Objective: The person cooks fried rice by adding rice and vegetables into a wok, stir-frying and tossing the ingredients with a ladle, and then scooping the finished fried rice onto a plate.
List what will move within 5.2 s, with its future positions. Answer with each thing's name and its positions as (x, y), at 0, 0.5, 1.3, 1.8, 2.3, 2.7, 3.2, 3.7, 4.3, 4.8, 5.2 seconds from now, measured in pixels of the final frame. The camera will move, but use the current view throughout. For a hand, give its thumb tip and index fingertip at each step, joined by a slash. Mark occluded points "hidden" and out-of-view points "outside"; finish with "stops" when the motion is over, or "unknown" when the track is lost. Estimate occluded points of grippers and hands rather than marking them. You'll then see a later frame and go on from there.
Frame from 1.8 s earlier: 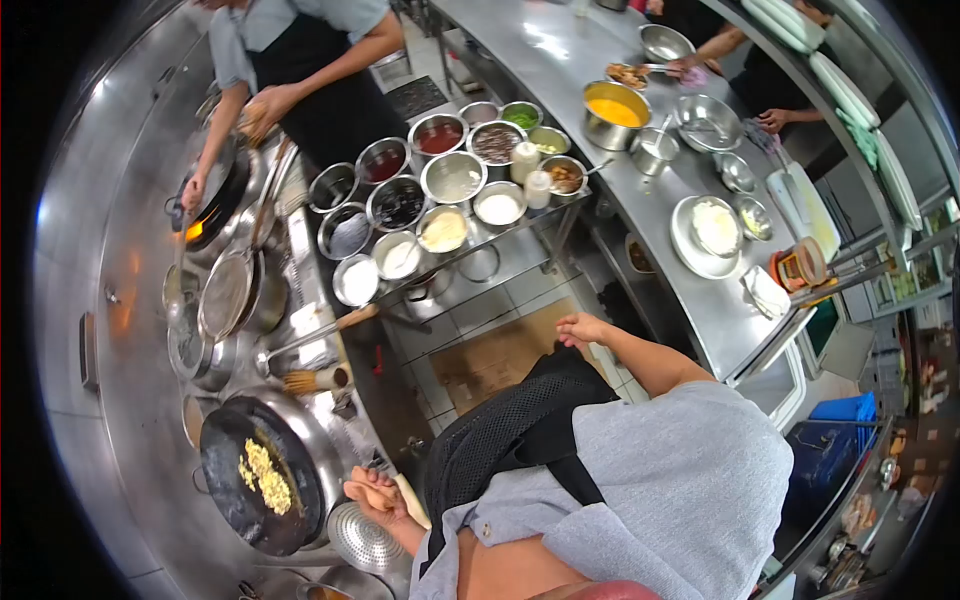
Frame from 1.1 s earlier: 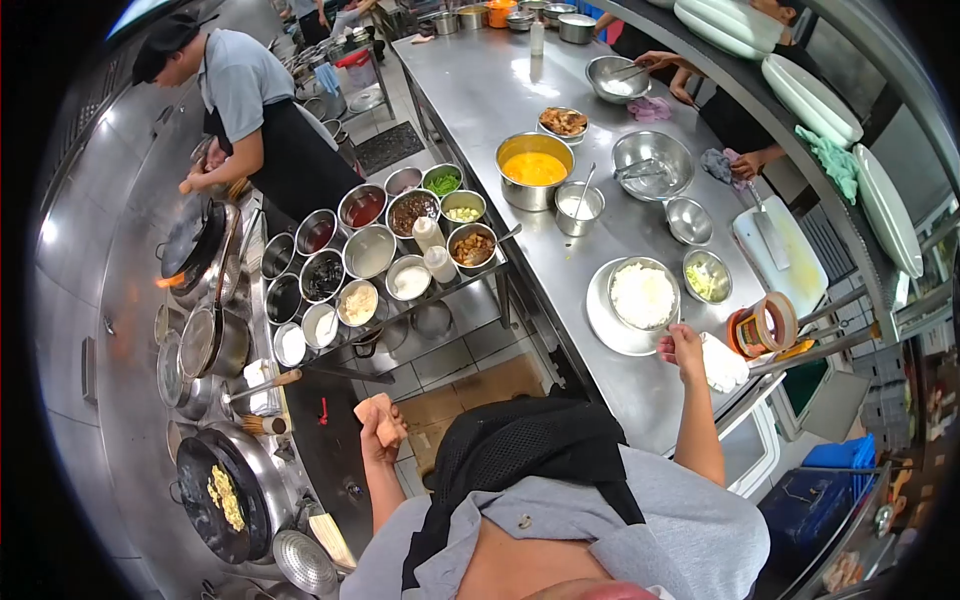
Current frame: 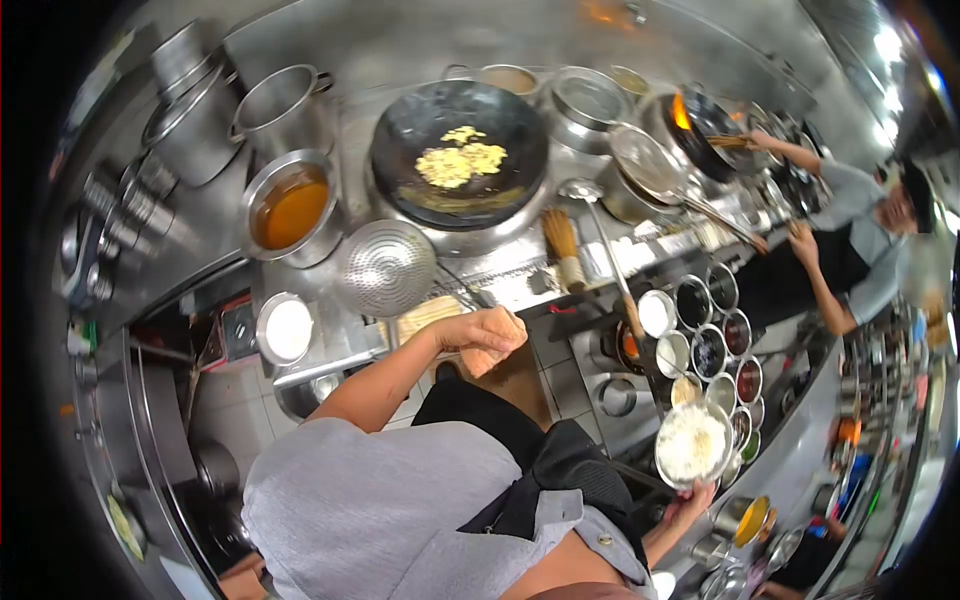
steel rice bowl: (693, 444) (508, 193) (485, 107) (594, 216) (629, 462) outside (730, 590) (730, 590) hidden hidden hidden
folded orange cloth: (494, 342) (327, 354) (346, 408) (365, 303) (604, 364) (674, 492) (684, 534) (630, 519) (412, 389) (408, 283) (457, 275)
long steel ladle with wooden handle: (607, 252) (607, 252) (607, 252) (607, 252) (607, 252) (607, 252) (607, 252) (607, 252) (602, 239) (525, 175) (522, 99)
left hand: (508, 346)/(518, 337) (326, 338)/(329, 324) (340, 393)/(331, 379) (367, 296)/(384, 283) (609, 371)/(621, 357) (682, 501)/(682, 480) (691, 541)/(692, 522) (642, 527)/(647, 503) (400, 371)/(436, 358) (400, 265)/(425, 252) (462, 262)/(463, 258)
right hand: (700, 477)/(701, 481) (545, 173)/(554, 176) (499, 125)/(497, 122) (625, 236)/(627, 240) (638, 501)/(636, 505) outside outside (691, 489)/(684, 485) (613, 303)/(622, 284) (602, 209)/(600, 205) (573, 29)/(573, 49)

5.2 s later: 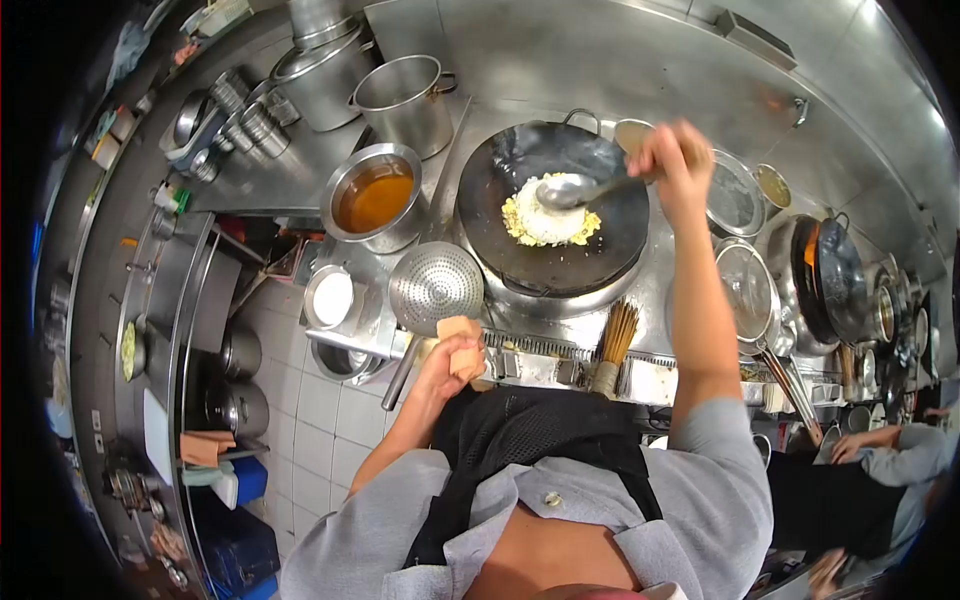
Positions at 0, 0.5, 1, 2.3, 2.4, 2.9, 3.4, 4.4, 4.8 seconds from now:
folded orange cloth: (462, 345) (499, 295) (482, 322) (472, 324) (478, 317) (489, 291) (501, 286) (470, 337) (486, 305)
black wok: (552, 207) (553, 207) (540, 226) (533, 231) (536, 230) (548, 213) (551, 208) (533, 231) (539, 219)
long steel ladle with wooden handle: (607, 186) (599, 138) (593, 162) (574, 188) (572, 181) (619, 168) (553, 174) (596, 156) (559, 178)
left hand: (470, 337)/(479, 330) (507, 279)/(512, 283) (496, 306)/(479, 309) (483, 306)/(477, 309) (488, 303)/(483, 301) (499, 272)/(496, 268) (511, 257)/(513, 263) (480, 333)/(484, 332) (495, 286)/(486, 290)
right hand: (659, 127)/(656, 153) (609, 6)/(622, 41) (600, 8)/(604, 45) outside/(547, 19) outside/(545, 29) outside/(658, 31) (521, 86)/(536, 114) outside/(612, 31) (544, 48)/(534, 99)

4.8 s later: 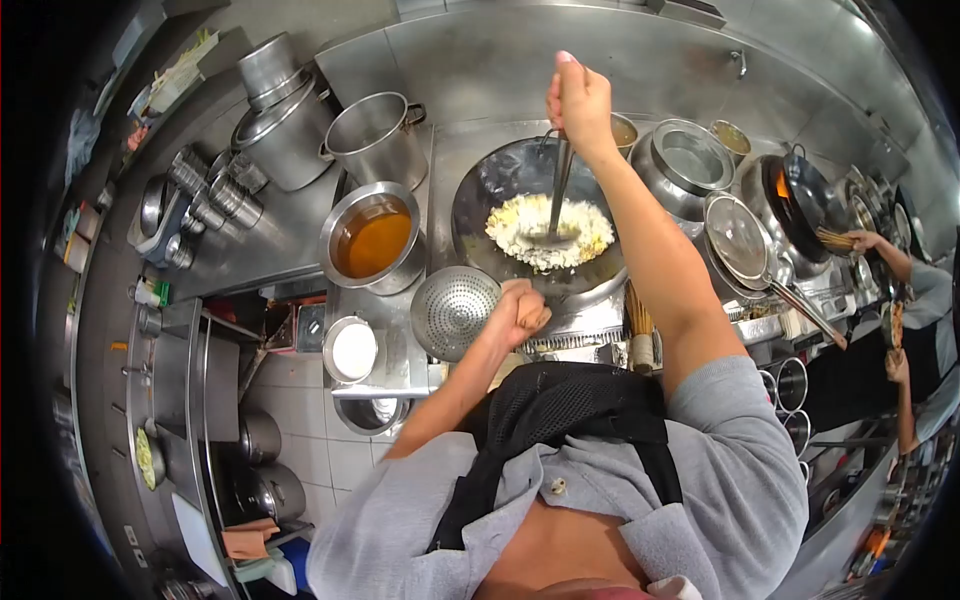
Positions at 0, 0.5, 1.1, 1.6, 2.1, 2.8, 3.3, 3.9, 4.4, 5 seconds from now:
folded orange cloth: (528, 306) (522, 333) (527, 288) (533, 288) (531, 317) (527, 319) (515, 355) (525, 315) (528, 300) (529, 288)
long steel ladle with wooden handle: (561, 172) (612, 161) (623, 130) (546, 172) (594, 164) (574, 168) (597, 144) (588, 170) (560, 179) (581, 173)
left hand: (532, 286)/(525, 292) (526, 308)/(519, 319) (530, 269)/(529, 270) (535, 267)/(535, 272) (534, 294)/(526, 305) (528, 303)/(527, 306) (517, 328)/(521, 331) (527, 294)/(525, 300) (529, 278)/(530, 287) (532, 271)/(531, 272)
right hand: (564, 50)/(558, 96) outside/(625, 28) outside/(709, 13) (534, 110)/(553, 132) (627, 54)/(643, 81) (567, 78)/(587, 99) (619, 51)/(644, 79) (573, 59)/(601, 83) (552, 89)/(578, 107) (621, 76)/(639, 100)

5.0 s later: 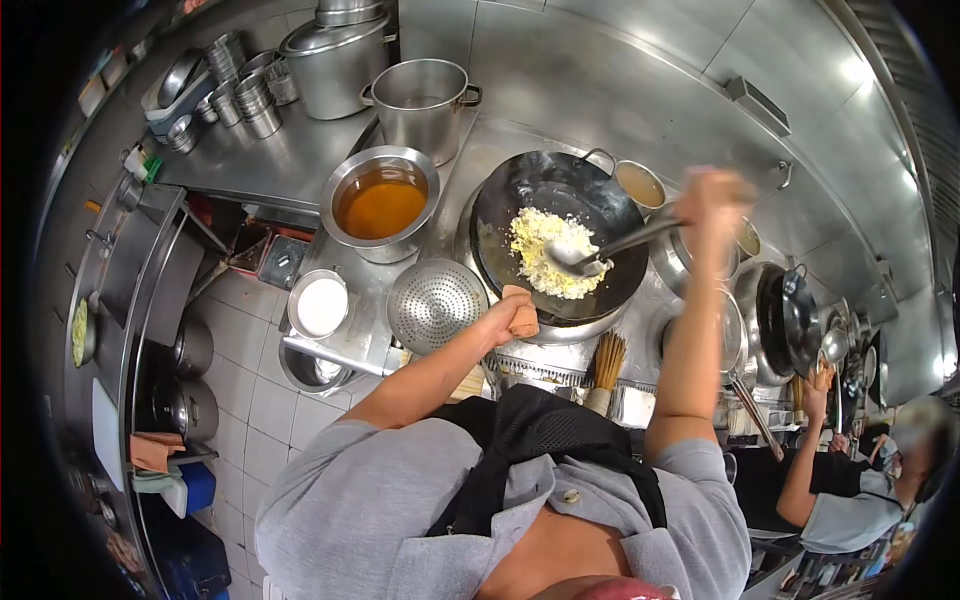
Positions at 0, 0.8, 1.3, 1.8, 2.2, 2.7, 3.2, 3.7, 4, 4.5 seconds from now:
folded orange cloth: (521, 312) (521, 324) (480, 378) (508, 349) (519, 315) (520, 314) (509, 349) (498, 368) (479, 380) (482, 379)
black wok: (559, 235) (575, 249) (574, 286) (584, 275) (589, 254) (592, 247) (597, 276) (587, 284) (562, 285) (571, 288)
long steel ladle with wooden handle: (633, 238) (633, 227) (678, 233) (631, 236) (715, 254) (627, 226) (669, 233) (684, 247) (669, 237) (687, 249)
left hand: (530, 297)/(528, 298) (523, 314)/(521, 317) (495, 356)/(501, 359) (517, 330)/(512, 341) (533, 297)/(530, 296) (533, 293)/(532, 292) (522, 329)/(521, 331) (509, 350)/(511, 354) (493, 367)/(499, 369) (498, 356)/(500, 359)
right hand: (709, 169)/(714, 198) (680, 161)/(687, 183) (727, 147)/(734, 170) (673, 164)/(682, 192) (796, 175)/(798, 207) (637, 151)/(642, 169) (712, 139)/(715, 161) (730, 123)/(742, 152) (729, 158)/(738, 182) (750, 144)/(762, 173)

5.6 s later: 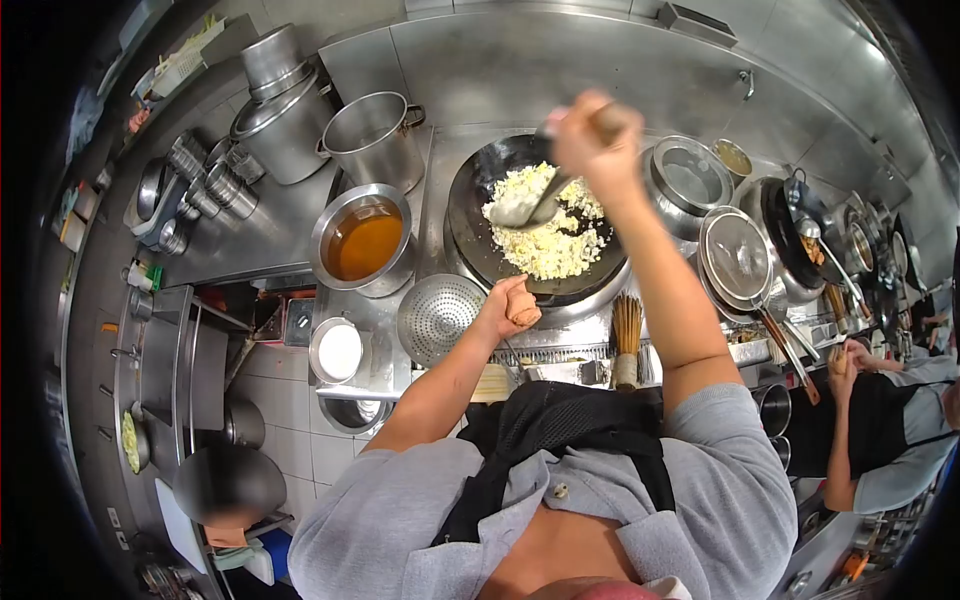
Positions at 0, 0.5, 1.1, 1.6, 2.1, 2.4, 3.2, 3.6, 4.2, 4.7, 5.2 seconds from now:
folded orange cloth: (519, 303) (524, 304) (503, 393) (505, 359) (511, 345) (483, 354) (524, 307) (513, 336) (497, 351) (495, 353) (494, 333)
black wok: (537, 216) (561, 214) (524, 279) (519, 266) (532, 221) (532, 221) (542, 221) (596, 239) (583, 241) (583, 242) (595, 240)
long steel ladle with wooden handle: (555, 183) (582, 182) (591, 185) (599, 209) (570, 195) (534, 203) (577, 314) stops
left hand: (527, 277)/(520, 282) (530, 287)/(529, 283) (510, 376)/(517, 376) (509, 339)/(511, 344) (515, 321)/(523, 328) (483, 333)/(496, 334) (532, 283)/(527, 285) (517, 314)/(510, 311) (504, 336)/(509, 336) (502, 334)/(507, 335) (503, 316)/(506, 315)
right hand: (557, 106)/(580, 134) (591, 113)/(604, 132) (600, 57)/(628, 80) (626, 96)/(649, 121) (583, 115)/(597, 137) (524, 135)/(542, 155) (598, 471)/(602, 469) (625, 414)/(623, 415) (621, 388)/(621, 387) (623, 389)/(624, 388) (624, 409)/(629, 409)

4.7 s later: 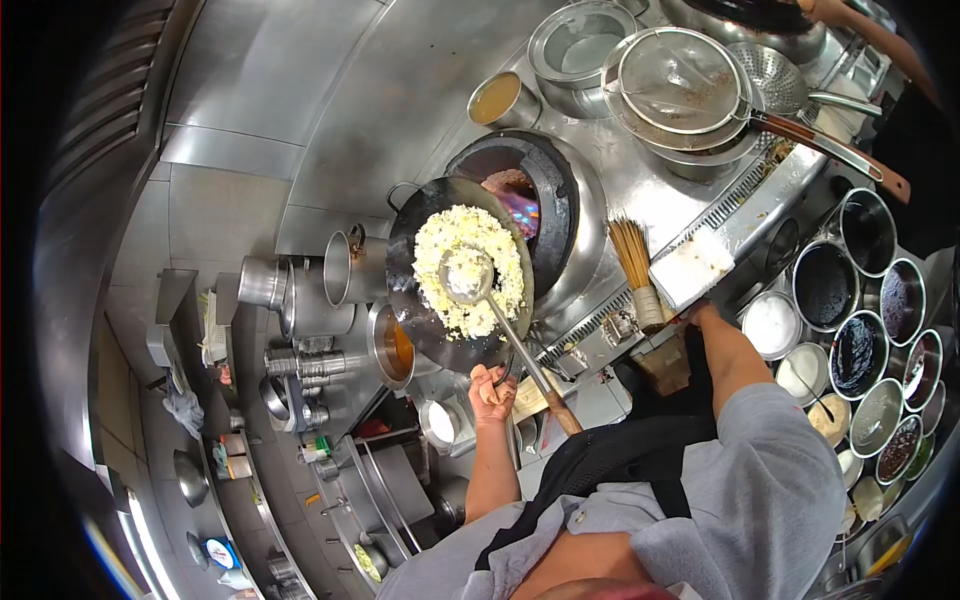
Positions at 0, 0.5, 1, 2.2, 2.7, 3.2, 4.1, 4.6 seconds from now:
folded orange cloth: (490, 388) (471, 380) (486, 340) (514, 402) (486, 381) (511, 400) (506, 406) (497, 394)
black wok: (459, 276) (449, 280) (395, 314) (400, 362) (376, 376) (396, 385) (388, 383) (385, 377)
long steel ladle with wooden handle: (513, 339) (513, 339) (450, 322) (338, 297) (372, 293) (345, 324) (323, 355) (334, 357)
left hand: (485, 372)/(494, 367) (468, 363)/(474, 358) (473, 320)/(471, 322) (502, 374)/(506, 381) (480, 366)/(482, 376) (506, 386)/(507, 387) (500, 393)/(504, 391) (490, 376)/(489, 390)
right hand: (686, 309)/(691, 304) (685, 340)/(694, 333) (478, 347)/(466, 320) (239, 266)/(257, 263) (295, 261)/(312, 256) (246, 284)/(261, 288) (232, 320)/(245, 323) (240, 323)/(251, 326)

